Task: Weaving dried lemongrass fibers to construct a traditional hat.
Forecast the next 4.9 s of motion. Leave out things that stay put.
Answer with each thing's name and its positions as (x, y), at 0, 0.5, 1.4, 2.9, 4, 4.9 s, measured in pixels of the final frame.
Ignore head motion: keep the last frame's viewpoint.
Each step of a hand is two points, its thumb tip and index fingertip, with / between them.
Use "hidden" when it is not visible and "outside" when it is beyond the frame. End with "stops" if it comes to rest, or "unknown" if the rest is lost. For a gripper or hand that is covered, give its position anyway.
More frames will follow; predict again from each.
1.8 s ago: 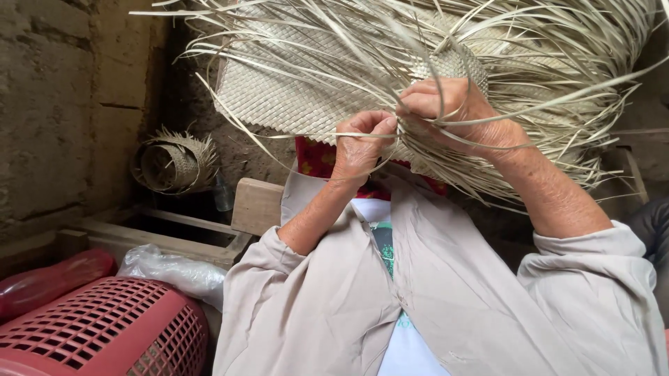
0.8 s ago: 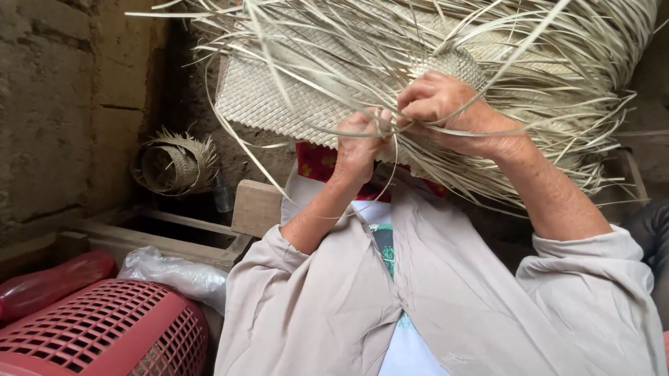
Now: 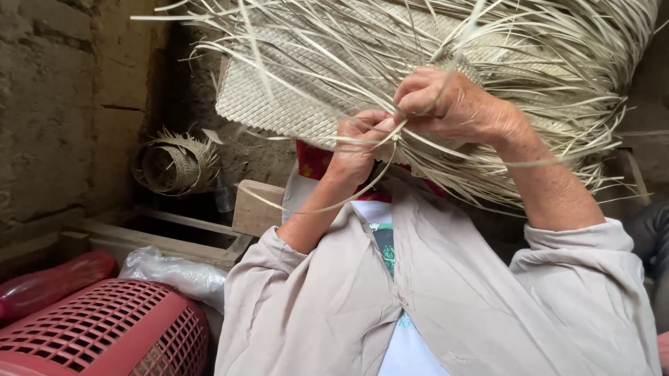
partly woven straw hat: (439, 99) (441, 106) (439, 105) (443, 112) (437, 100) (425, 103)
left hand: (391, 120)/(391, 123) (395, 128)/(395, 135) (393, 128)/(390, 138) (405, 121)/(406, 123) (403, 97)/(401, 105) (387, 95)/(380, 109)
right hand: (399, 122)/(397, 119) (387, 111)/(393, 112) (382, 112)/(390, 107) (408, 113)/(418, 119) (361, 171)/(372, 111) (495, 85)/(495, 93)

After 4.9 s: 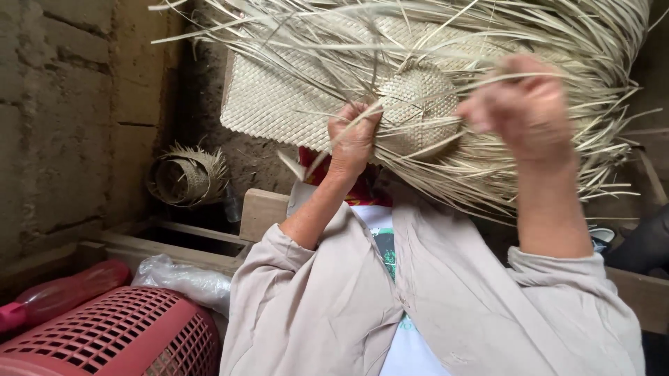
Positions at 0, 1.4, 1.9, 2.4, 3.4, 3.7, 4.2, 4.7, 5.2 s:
partly woven straw hat: (418, 111) (431, 94) (427, 94) (425, 95) (422, 95) stops
left hand: (382, 105)/(376, 118) (390, 112)/(389, 121) (392, 111)/(386, 106) (395, 109)/(387, 104) (370, 139)/(373, 156) (360, 130)/(347, 129) (374, 136)/(373, 137) (375, 134)/(377, 134) (375, 136)/(377, 133)
right hand: (478, 90)/(479, 98) (415, 159)/(428, 168) (399, 142)/(406, 136) (393, 106)/(381, 104) (388, 129)/(379, 113) (387, 147)/(391, 133) (386, 146)/(381, 142) (420, 167)/(412, 132) (429, 116)/(430, 104)

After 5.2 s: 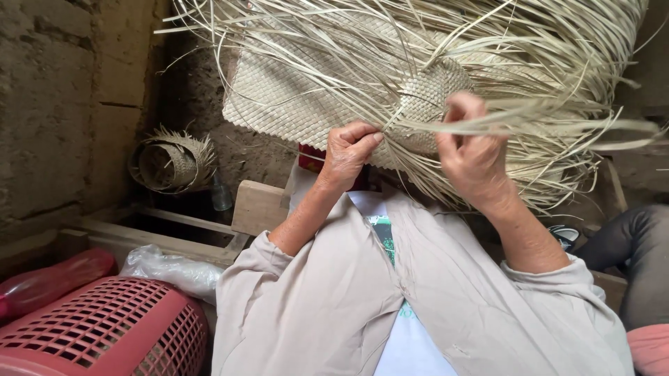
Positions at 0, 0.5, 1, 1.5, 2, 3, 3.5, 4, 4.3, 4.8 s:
left hand: (381, 134)/(383, 131) (381, 133)/(383, 127) (384, 132)/(385, 135) (379, 129)/(382, 134) (386, 121)/(388, 125) (386, 121)/(391, 121) (392, 120)/(389, 119) (385, 120)/(384, 133) (392, 114)/(394, 122) (395, 119)/(396, 122)
right hand: (439, 119)/(443, 108) (434, 138)/(426, 114) (374, 124)/(379, 124) (374, 124)/(380, 124) (386, 133)/(387, 128) (389, 130)/(391, 127) (386, 122)/(386, 109) (377, 123)/(383, 113) (398, 131)/(398, 126) (379, 112)/(381, 96)

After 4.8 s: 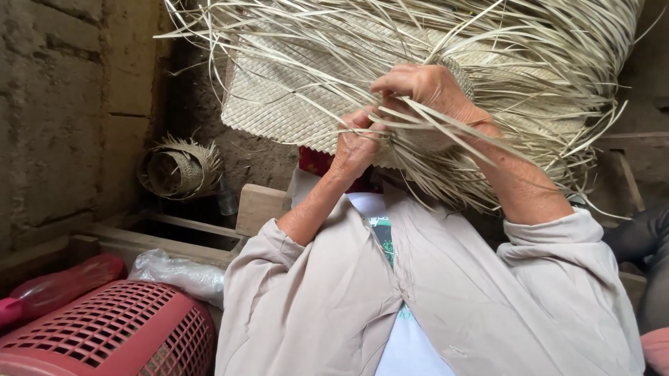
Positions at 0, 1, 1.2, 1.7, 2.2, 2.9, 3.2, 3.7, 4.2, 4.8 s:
left hand: (389, 118)/(392, 121) (399, 121)/(395, 121) (392, 115)/(393, 117) (397, 117)/(397, 116) (398, 120)/(399, 118) (410, 122)/(405, 121) (402, 121)/(402, 118) (404, 114)/(406, 116) (408, 122)/(403, 107) (394, 108)/(386, 124)
right hand: (373, 111)/(374, 96) (380, 108)/(379, 104) (387, 117)/(387, 115) (403, 116)/(399, 115) (388, 117)/(392, 107) (395, 112)/(400, 107) (402, 114)/(400, 108) (410, 134)/(409, 130) (383, 126)/(392, 122) (553, 73)/(536, 108)

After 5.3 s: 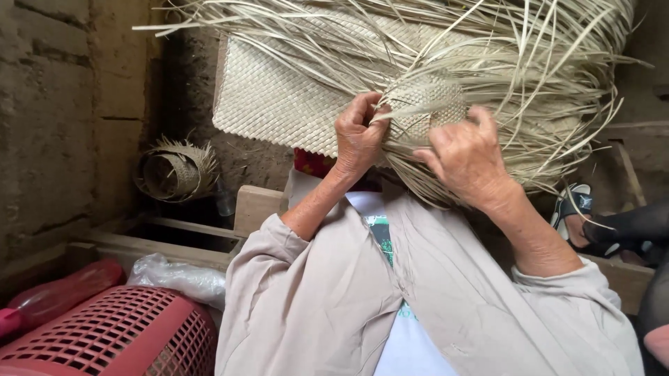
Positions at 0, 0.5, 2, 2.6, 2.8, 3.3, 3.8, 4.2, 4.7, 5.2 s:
left hand: (385, 106)/(386, 106) (259, 40)/(263, 51) (393, 108)/(382, 107) (389, 97)/(382, 107) (357, 102)/(366, 118) (393, 200)/(392, 197) (366, 124)/(363, 132) (364, 124)/(362, 136) (372, 133)/(370, 137) (372, 135)/(376, 140)
right hand: (412, 152)/(434, 144) (420, 150)/(439, 164) (389, 107)/(383, 112) (331, 202)/(328, 198) (350, 194)/(332, 173) (394, 174)/(386, 137) (384, 175)/(377, 134) (383, 178)/(377, 136) (383, 179)/(379, 136) (422, 166)/(423, 117)

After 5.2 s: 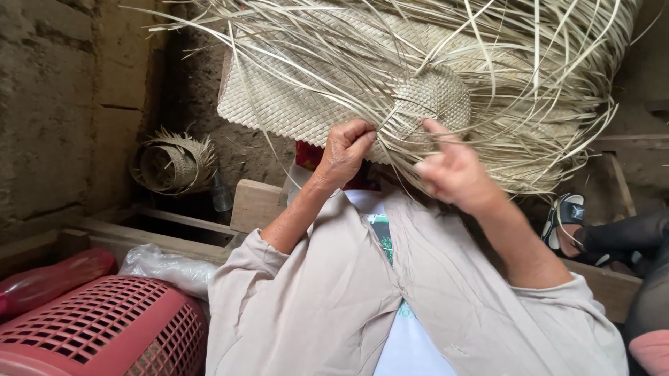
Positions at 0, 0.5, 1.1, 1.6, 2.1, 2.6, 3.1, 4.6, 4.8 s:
left hand: (376, 131)/(380, 136) (377, 134)/(385, 134) (377, 131)/(386, 127) (377, 126)/(380, 132) (381, 121)/(383, 127) (385, 125)/(386, 122) (384, 121)/(378, 122) (391, 119)/(387, 122) (390, 120)/(391, 122)
right hand: (425, 163)/(428, 115) (461, 109)/(471, 65) (371, 116)/(365, 123) (373, 120)/(374, 122) (387, 138)/(388, 137) (384, 119)/(383, 121) (382, 118)/(394, 116) (394, 136)/(388, 138) (394, 134)/(387, 130)

